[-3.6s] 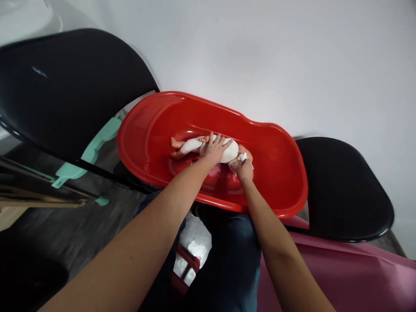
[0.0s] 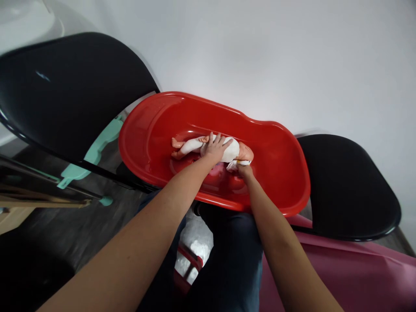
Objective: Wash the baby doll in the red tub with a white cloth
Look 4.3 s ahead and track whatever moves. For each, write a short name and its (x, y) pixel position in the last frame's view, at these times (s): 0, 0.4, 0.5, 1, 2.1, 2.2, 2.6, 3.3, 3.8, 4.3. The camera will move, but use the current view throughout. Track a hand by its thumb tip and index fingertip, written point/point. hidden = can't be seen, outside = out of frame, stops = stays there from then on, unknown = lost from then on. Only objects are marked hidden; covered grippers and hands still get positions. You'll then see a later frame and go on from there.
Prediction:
white cloth with yellow print: (237, 164) (247, 159) (247, 156) (248, 152) (231, 147) (231, 147) (230, 149) (231, 149) (226, 147) (231, 145)
left hand: (222, 156)/(232, 139) (220, 159)/(232, 140) (219, 159)/(232, 140) (223, 154)/(232, 140) (228, 156)/(231, 149) (226, 155)/(231, 148) (225, 154)/(231, 144) (226, 159)/(234, 144) (223, 151)/(226, 147) (229, 151)/(235, 142)
right hand: (232, 164)/(234, 167) (246, 158)/(245, 159) (244, 159)/(245, 160) (249, 152)/(247, 153) (231, 158)/(229, 150) (232, 158)/(231, 149) (235, 156)/(233, 148) (232, 152)/(229, 141) (234, 142)/(228, 144) (230, 150)/(227, 148)

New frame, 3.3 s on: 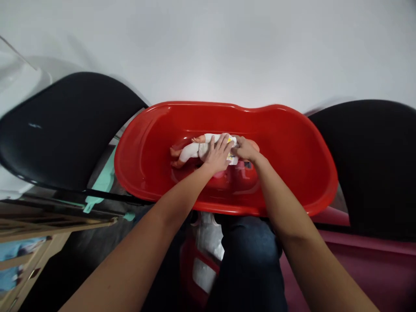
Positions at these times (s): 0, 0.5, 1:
left hand: (227, 159)/(232, 141) (222, 151)/(225, 146) (228, 150)/(233, 139)
right hand: (233, 150)/(228, 139) (232, 139)/(226, 143) (230, 148)/(226, 147)

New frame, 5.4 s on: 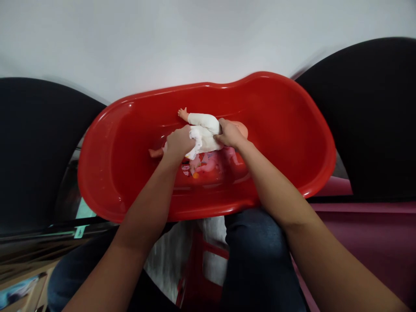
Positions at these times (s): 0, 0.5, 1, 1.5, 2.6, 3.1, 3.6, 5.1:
white cloth with yellow print: (194, 141) (206, 134) (187, 132) (173, 142) (178, 135) (156, 138) (173, 139) (165, 151)
left hand: (193, 138)/(190, 134) (199, 132)/(201, 127) (181, 128)/(180, 117) (182, 151)/(172, 132) (184, 147)/(183, 127) (166, 147)/(158, 134) (177, 149)/(174, 131) (168, 146)/(160, 146)
right hand: (217, 137)/(215, 127) (218, 138)/(214, 130) (217, 137)/(214, 126) (214, 141)/(206, 117) (215, 140)/(209, 124) stops

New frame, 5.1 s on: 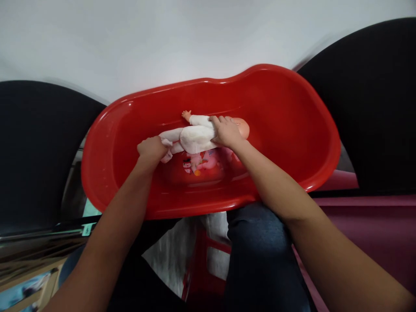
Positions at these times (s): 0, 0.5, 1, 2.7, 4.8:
white cloth with yellow print: (166, 149) (166, 153) (165, 157) (158, 148) hidden

